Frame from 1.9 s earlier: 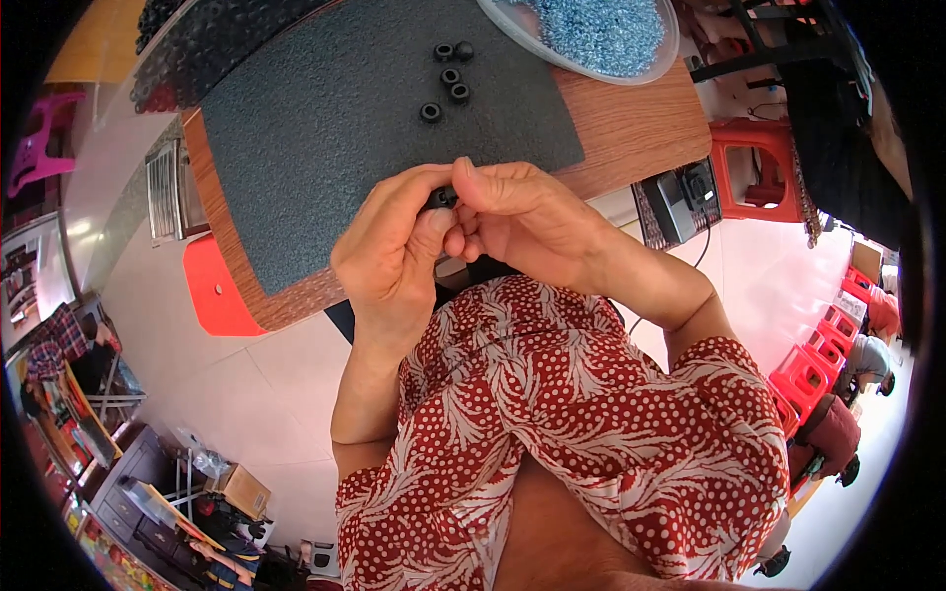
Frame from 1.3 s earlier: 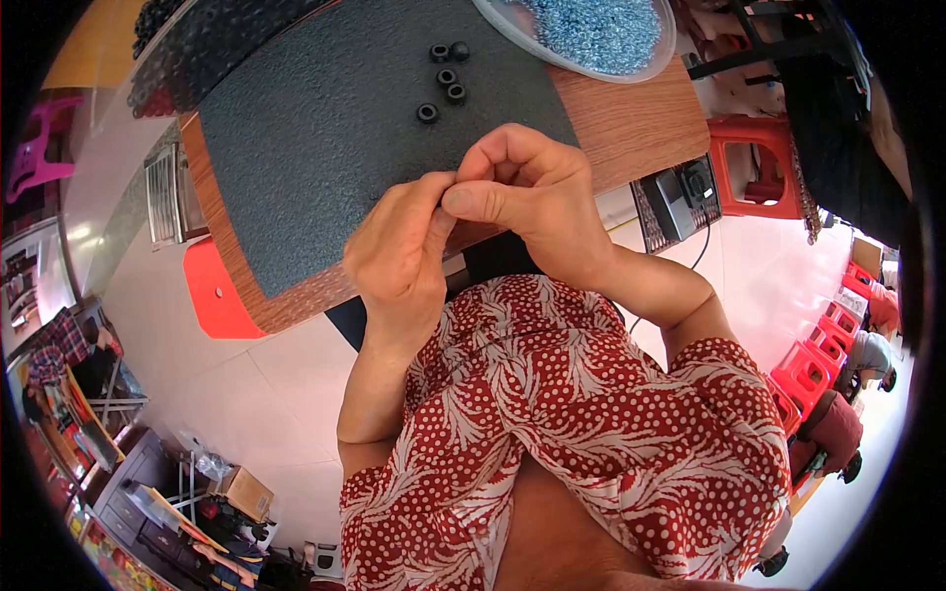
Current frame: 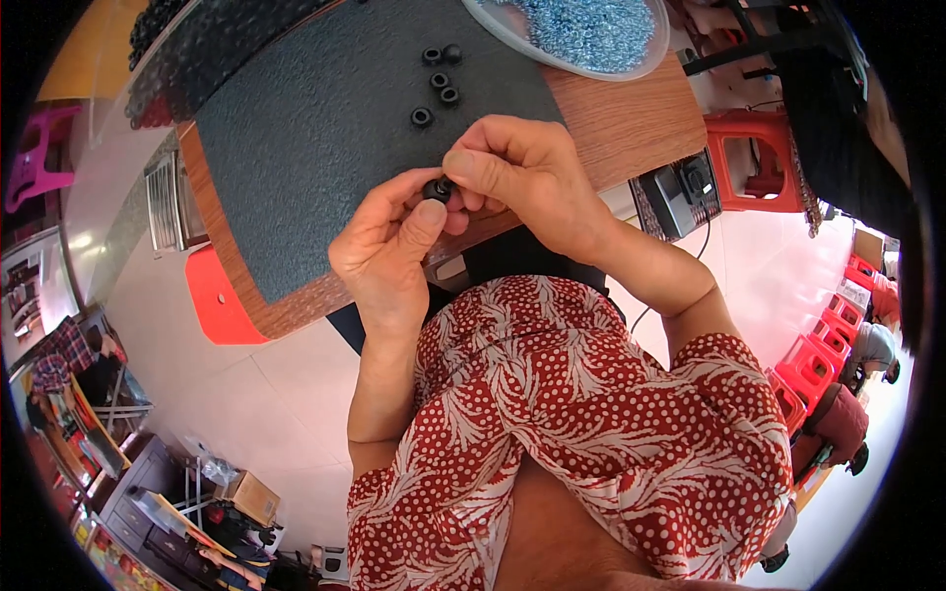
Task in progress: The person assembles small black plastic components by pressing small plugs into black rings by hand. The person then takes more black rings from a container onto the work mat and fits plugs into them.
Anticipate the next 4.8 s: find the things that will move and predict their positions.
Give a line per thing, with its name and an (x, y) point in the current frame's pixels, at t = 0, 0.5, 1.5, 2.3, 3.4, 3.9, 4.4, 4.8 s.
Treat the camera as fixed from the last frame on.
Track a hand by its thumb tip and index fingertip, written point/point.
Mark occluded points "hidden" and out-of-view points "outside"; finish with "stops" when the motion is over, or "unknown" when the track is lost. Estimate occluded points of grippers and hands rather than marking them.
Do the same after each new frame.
left hand: (440, 200)/(430, 172) (440, 200)/(430, 173) (437, 189)/(438, 170) (427, 197)/(424, 178) (460, 197)/(458, 168) (453, 198)/(454, 173) (438, 189)/(441, 158) (438, 186)/(444, 158)
right hand: (453, 161)/(459, 176) (446, 168)/(455, 185) (467, 219)/(451, 167) (472, 152)/(472, 214) (457, 160)/(455, 203) (455, 172)/(456, 208) (452, 150)/(460, 205) (463, 145)/(457, 200)

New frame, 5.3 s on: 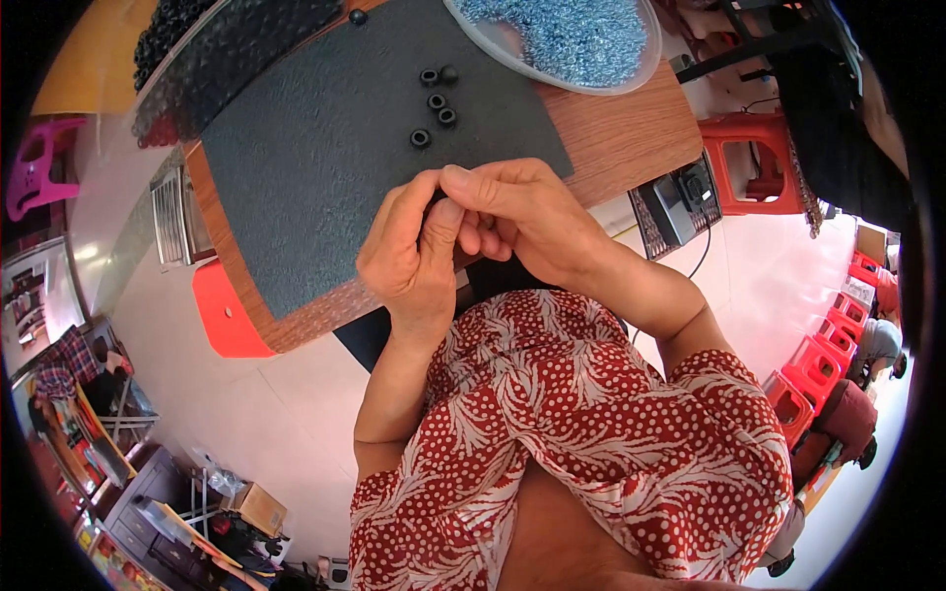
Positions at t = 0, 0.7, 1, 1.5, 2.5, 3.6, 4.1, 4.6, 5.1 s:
black plastic ring: (439, 198) (460, 183) (467, 184) (466, 187) (458, 189) (450, 190) (448, 192) (441, 198) (441, 204)
small black plastic plug: (452, 184) (460, 172) (463, 167) (478, 174) (469, 177) (451, 177) (443, 169) (441, 181) (439, 186)
left hand: (452, 195)/(444, 170) (461, 177)/(468, 160) (463, 172)/(476, 157) (466, 188)/(469, 159) (455, 194)/(459, 167) (431, 174)/(448, 166) (431, 174)/(447, 173) (422, 184)/(433, 176) (421, 191)/(426, 179)
right hand: (460, 166)/(455, 224) (501, 170)/(480, 153) (510, 165)/(492, 140) (494, 169)/(489, 167) (488, 175)/(483, 171) (464, 172)/(458, 162) (456, 171)/(450, 155) (455, 209)/(453, 176) (446, 218)/(446, 175)

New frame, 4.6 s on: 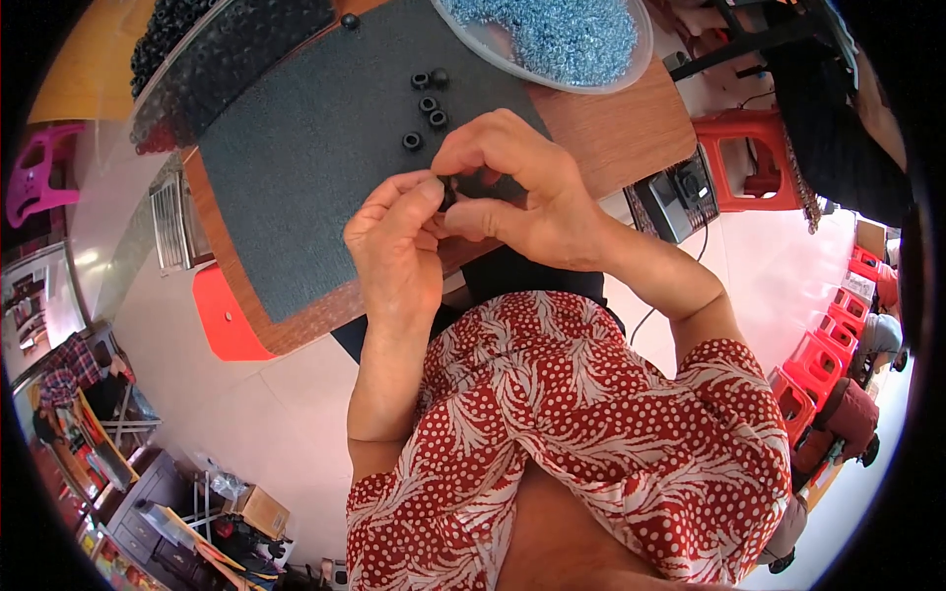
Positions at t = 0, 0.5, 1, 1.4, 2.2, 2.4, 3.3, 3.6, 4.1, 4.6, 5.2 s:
black plastic ring: (446, 199) (446, 205) (450, 209) (450, 210) (441, 220) (441, 217) (440, 215) (438, 215) (432, 216) (424, 186) (414, 150)
small black plastic plug: (446, 183) (445, 188) (447, 195) hidden hidden hidden hidden hidden (434, 201) (436, 127) (439, 52)
left hand: (428, 186)/(438, 178) (427, 193)/(431, 182) (429, 200)/(449, 189) (438, 205)/(450, 196) (446, 223)/(460, 209) (454, 224)/(467, 210) (437, 215)/(439, 190) (445, 208)/(449, 190) (422, 209)/(444, 196) (438, 202)/(458, 193) (411, 196)/(411, 181)
right hand: (461, 210)/(458, 178) (452, 219)/(452, 177) (461, 220)/(450, 178) (460, 228)/(448, 181) (480, 234)/(470, 199) (481, 233)/(467, 195) (467, 246)/(440, 177) (465, 234)/(435, 174) (469, 241)/(453, 160) (467, 232)/(486, 204) (482, 175)/(484, 155)

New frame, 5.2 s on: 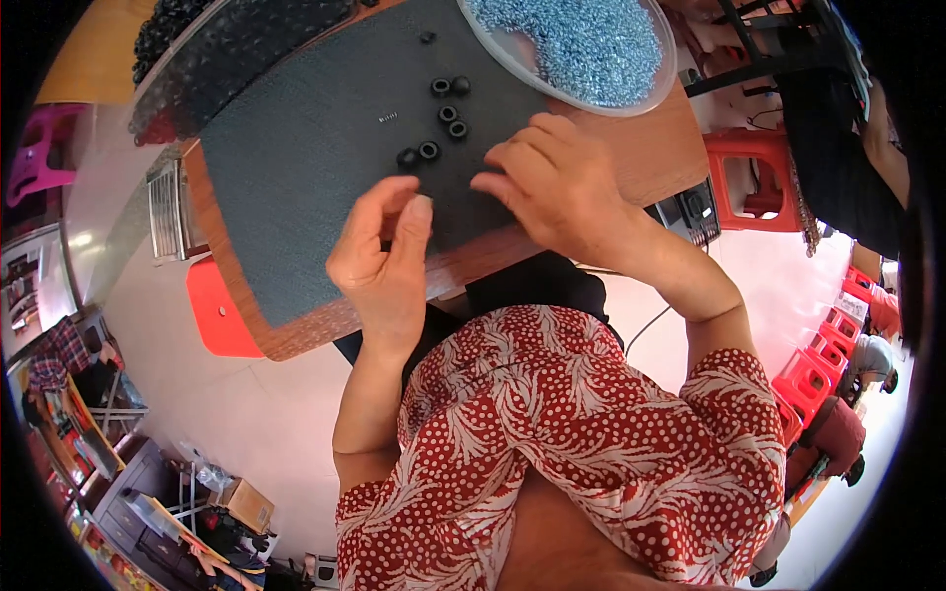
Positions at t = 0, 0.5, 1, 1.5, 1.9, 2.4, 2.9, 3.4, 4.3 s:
black plastic ring: (370, 1) (370, 1) (370, 1) (370, 1) (370, 1) (372, 41) (377, 98) (384, 185) (371, 206)
left hand: (424, 198)/(424, 182) (376, 127)/(380, 92) (366, 105)/(368, 87) (363, 108)/(366, 96) (339, 93)/(345, 80) (347, 93)/(355, 79) (349, 94)/(356, 91) (378, 182)/(362, 150) (355, 209)/(377, 182)
right hand: (497, 180)/(502, 161) (499, 105)/(505, 87) outside outside outside outside (401, 106)/(378, 78) (419, 185)/(399, 162) (525, 451)/(501, 451)

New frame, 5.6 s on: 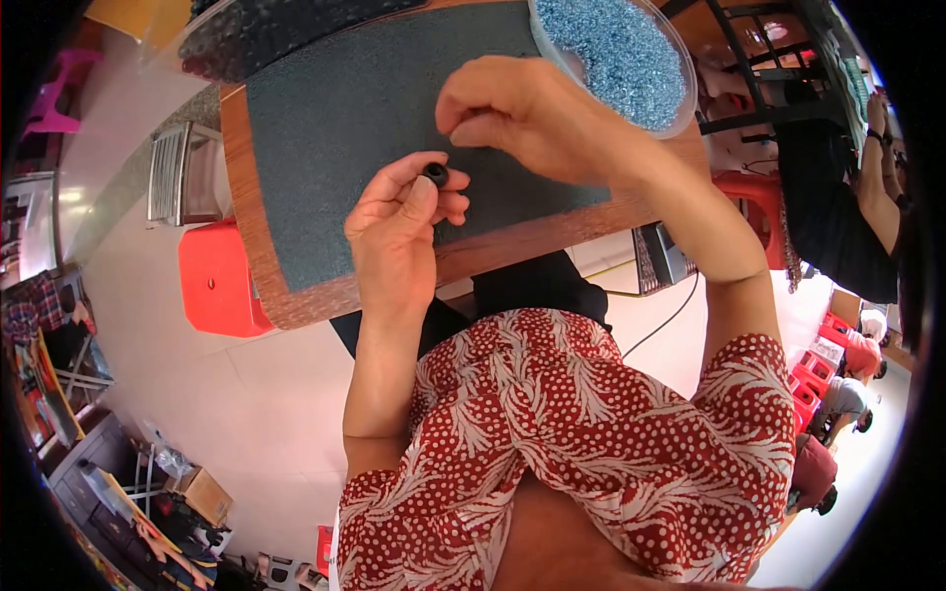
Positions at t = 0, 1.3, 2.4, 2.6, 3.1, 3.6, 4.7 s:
black plastic ring: (435, 176) (486, 194) (454, 161) (455, 164) (466, 168) (490, 174) (502, 180)
small black plastic plug: (526, 58) (526, 58) (483, 139) (483, 154) (512, 144) hidden (518, 171)
tiny metal spring: hidden hidden (459, 158) (459, 160) (473, 165) hidden (511, 177)
left hand: (423, 176)/(437, 155) (483, 192)/(486, 170) (443, 165)/(455, 144) (443, 164)/(448, 144) (455, 171)/(463, 149) (481, 176)/(487, 154) (499, 187)/(498, 162)
right hand: (467, 133)/(467, 119) (501, 185)/(523, 190) (504, 145)/(505, 117) (501, 171)/(504, 142) (514, 162)/(510, 140) (516, 161)/(510, 150) (537, 172)/(537, 154)

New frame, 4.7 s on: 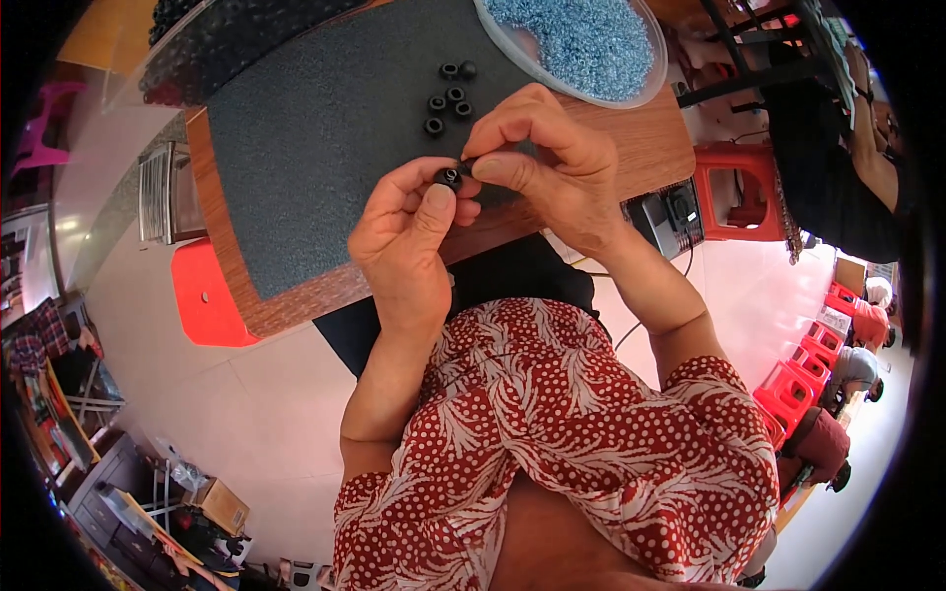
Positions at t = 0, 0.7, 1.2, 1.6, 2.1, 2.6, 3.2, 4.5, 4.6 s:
left hand: (445, 186)/(445, 160) (450, 185)/(450, 159) (446, 182)/(446, 159) (448, 186)/(444, 167) (444, 184)/(441, 159) (441, 180)/(446, 163) (448, 180)/(458, 174) stops
right hand: (484, 166)/(481, 147) (471, 167)/(469, 151) (477, 173)/(471, 154) (480, 177)/(471, 167) (476, 169)/(466, 156) (468, 166)/(461, 156) (479, 189)/(475, 161) (468, 211)/(498, 183) (473, 217)/(500, 189)

